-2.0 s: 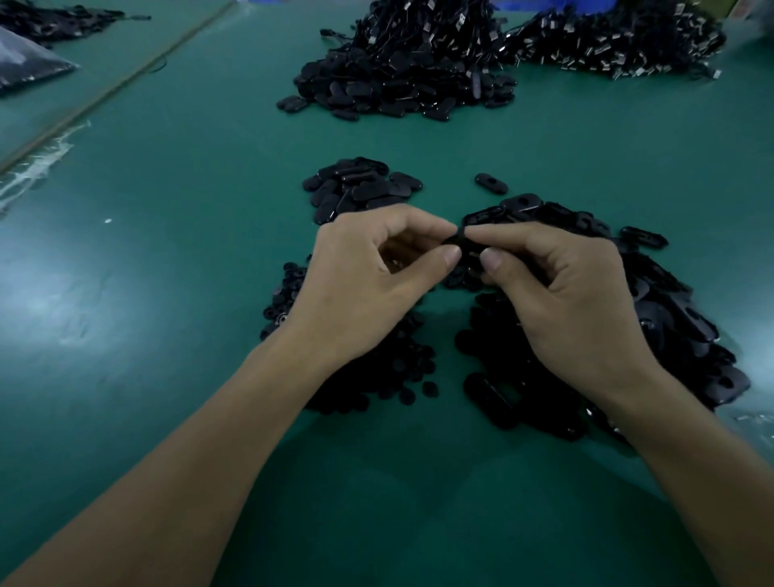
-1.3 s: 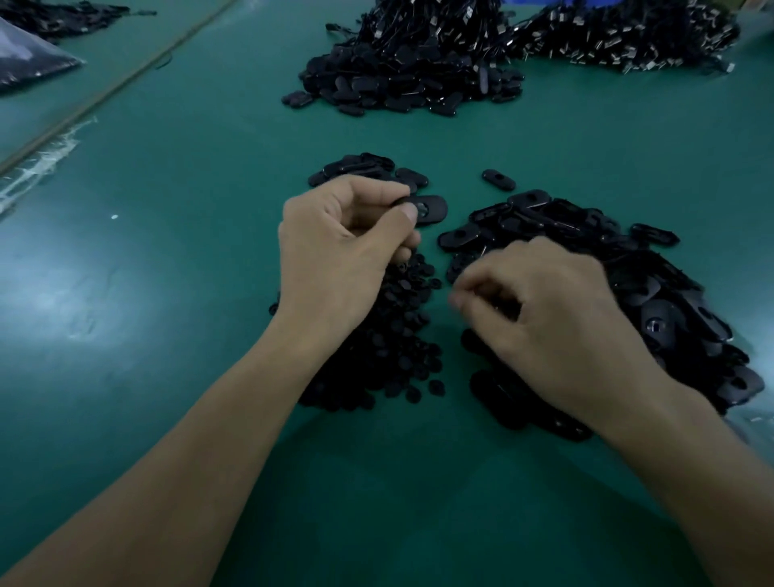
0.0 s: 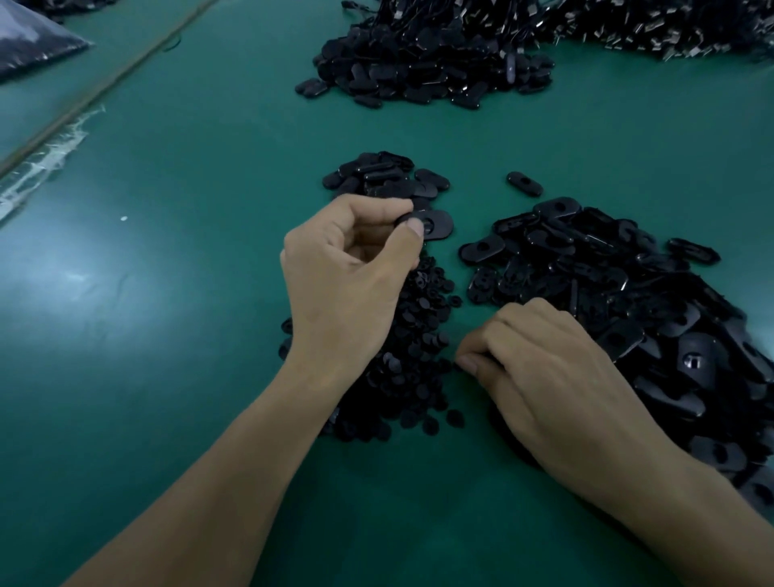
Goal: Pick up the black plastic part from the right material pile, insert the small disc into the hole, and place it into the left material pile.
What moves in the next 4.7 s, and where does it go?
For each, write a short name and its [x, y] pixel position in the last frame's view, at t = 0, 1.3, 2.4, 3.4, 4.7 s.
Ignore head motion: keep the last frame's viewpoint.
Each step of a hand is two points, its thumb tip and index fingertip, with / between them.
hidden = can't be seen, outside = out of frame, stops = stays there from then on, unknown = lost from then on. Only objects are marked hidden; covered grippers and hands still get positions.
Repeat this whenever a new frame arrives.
black oval plastic part: [426, 224] [299, 169] [284, 238] [433, 273] [456, 300]
left hand: [413, 220]/[413, 210] [285, 177]/[273, 157] [273, 243]/[261, 224] [426, 285]/[425, 263] [458, 307]/[468, 276]
right hand: [467, 345]/[465, 365] [480, 341]/[465, 322] [486, 340]/[474, 315] [449, 280]/[453, 260] [465, 304]/[463, 289]

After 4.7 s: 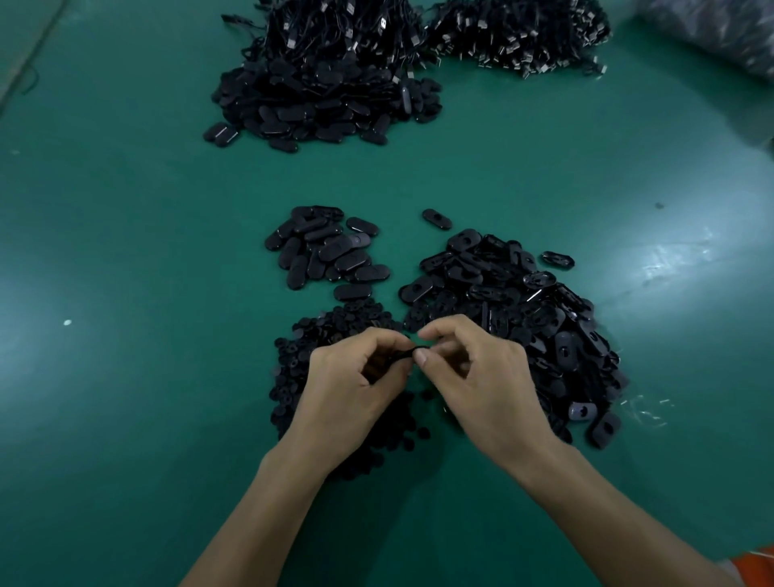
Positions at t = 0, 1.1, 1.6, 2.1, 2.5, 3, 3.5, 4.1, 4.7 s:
black oval plastic part: [410, 352] [404, 351] [404, 353] [405, 354] [408, 346] [329, 265] hidden hidden hidden
black oval plastic part: hidden hidden hidden hidden hidden hidden hidden [423, 298] [366, 294]
left hand: [412, 357]/[416, 335] [403, 357]/[408, 339] [408, 357]/[416, 341] [410, 360]/[414, 346] [407, 349]/[412, 329] [318, 266]/[314, 242] [346, 274]/[338, 254] [392, 293]/[393, 279] [358, 296]/[357, 282]
right hand: [416, 352]/[414, 343] [411, 357]/[408, 353] [413, 358]/[408, 352] [414, 363]/[413, 356] [421, 349]/[412, 337] [432, 307]/[441, 275] [461, 292]/[454, 291] [431, 306]/[435, 288] [398, 358]/[397, 335]

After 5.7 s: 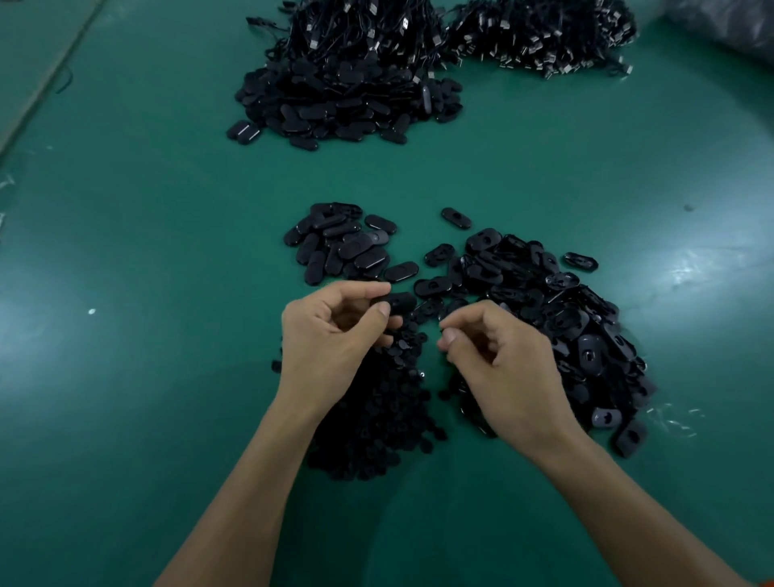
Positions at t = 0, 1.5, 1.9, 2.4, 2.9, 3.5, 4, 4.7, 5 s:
black oval plastic part: [394, 304] [434, 329] [436, 324] [431, 326] [427, 328] [342, 255] [356, 246] stops
black oval plastic part: [432, 287] [432, 287] [432, 287] [432, 287] [432, 287] [432, 287] [445, 287] [478, 270] [435, 308]
left hand: [382, 304]/[390, 291] [433, 334]/[440, 319] [431, 332]/[433, 313] [432, 335]/[429, 313] [430, 335]/[429, 317] [329, 257]/[329, 234] [337, 255]/[316, 217] [360, 291]/[365, 280] [396, 305]/[396, 294]
right hand: [445, 331]/[441, 334] [444, 339]/[458, 352] [439, 331]/[431, 305] [438, 335]/[437, 327] [435, 334]/[434, 329] [446, 289]/[429, 265] [445, 290]/[439, 266] [472, 279]/[484, 249] [452, 304]/[436, 293]

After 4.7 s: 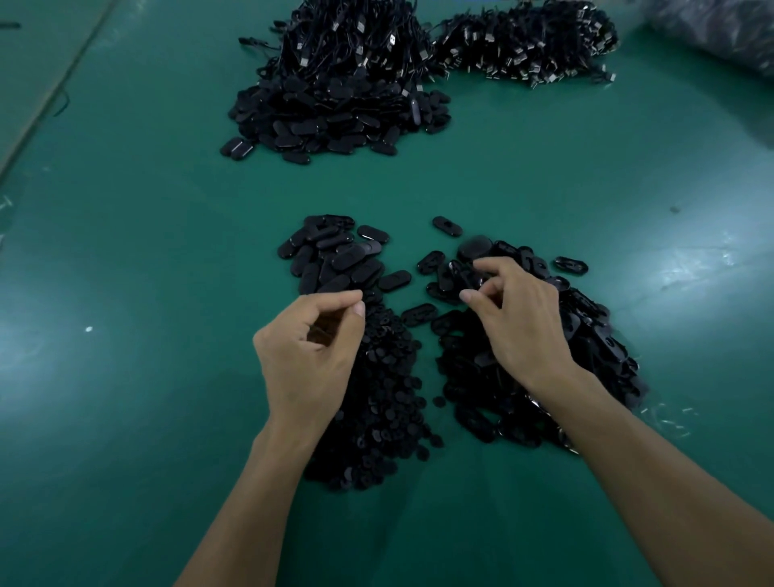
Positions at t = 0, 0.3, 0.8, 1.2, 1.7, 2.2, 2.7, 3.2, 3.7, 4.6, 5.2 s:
black oval plastic part: [467, 277] [425, 316] [409, 320] [384, 310] [386, 311] [397, 321] [403, 323] [405, 336] [405, 329] [408, 333] [395, 319]
left hand: [353, 301]/[357, 290] [388, 314]/[387, 303] [395, 328]/[398, 317] [367, 314]/[373, 301] [372, 317]/[375, 298] [390, 328]/[391, 306] [400, 331]/[404, 311] [407, 346]/[410, 323] [403, 333]/[406, 312] [409, 340]/[409, 317] [385, 320]/[384, 302]
right hand: [464, 286]/[475, 256] [444, 311]/[427, 301] [420, 323]/[424, 315] [410, 371]/[409, 359] [421, 351]/[425, 356] [417, 322]/[407, 313] [409, 324]/[424, 328] [423, 338]/[438, 353] [416, 333]/[404, 315] [416, 339]/[420, 336] [417, 322]/[406, 305]

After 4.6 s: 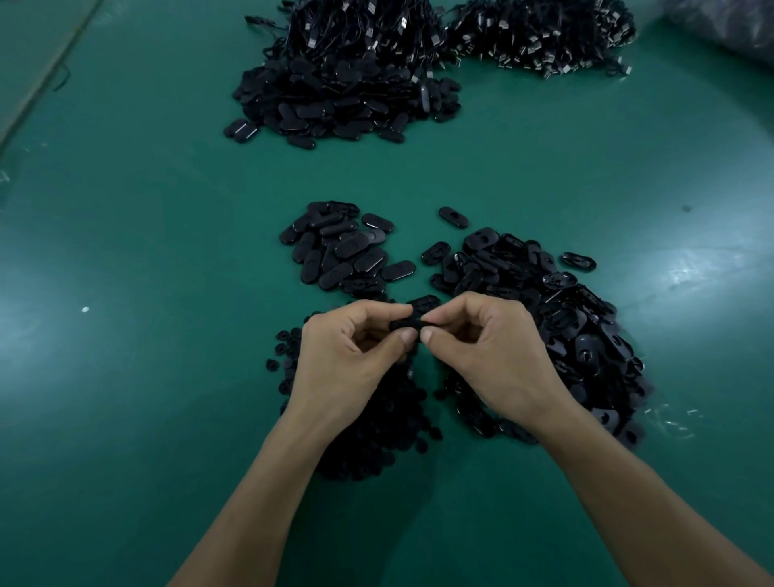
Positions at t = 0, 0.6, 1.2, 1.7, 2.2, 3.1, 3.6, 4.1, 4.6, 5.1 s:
black oval plastic part: [411, 323] [399, 309] [326, 244] [327, 251] stops
black oval plastic part: [423, 304] [423, 307] [422, 309] [421, 295] [400, 308] [363, 293] [374, 299] stops
left hand: [411, 331]/[413, 307] [388, 310]/[388, 291] [317, 240]/[306, 216] [379, 285]/[384, 276] [382, 309]/[388, 296] [354, 292]/[352, 279] [361, 294]/[360, 279] [361, 299]/[362, 286] [365, 303]/[359, 286] [368, 303]/[365, 288]
right hand: [419, 330]/[423, 328] [420, 313]/[410, 295] [414, 305]/[405, 291] [416, 295]/[426, 276] [415, 306]/[418, 303] [395, 358]/[389, 344] [395, 359]/[394, 353] [397, 359]/[399, 365] [395, 357]/[391, 366] [401, 352]/[385, 346]

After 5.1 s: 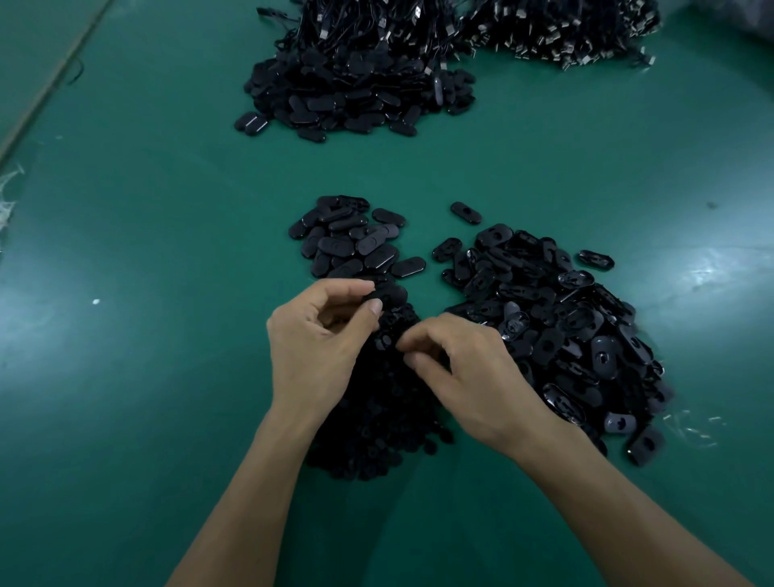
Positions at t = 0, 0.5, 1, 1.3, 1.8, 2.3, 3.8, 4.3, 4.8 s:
black oval plastic part: [386, 297] [395, 300] [404, 304] [406, 309] [413, 317] [407, 320] [342, 246] hidden hidden
left hand: [377, 299]/[374, 285] [387, 304]/[382, 290] [400, 315]/[398, 298] [409, 319]/[408, 298] [412, 325]/[416, 309] [409, 321]/[411, 308] [343, 244]/[346, 231] [375, 268]/[363, 259] [386, 269]/[369, 258]
right hand: [410, 351]/[394, 344] [422, 313]/[414, 302] [419, 309]/[417, 300] [418, 312]/[409, 305] [423, 321]/[435, 315] [418, 327]/[419, 325] [425, 327]/[413, 314] [423, 336]/[410, 327] [424, 337]/[412, 330]

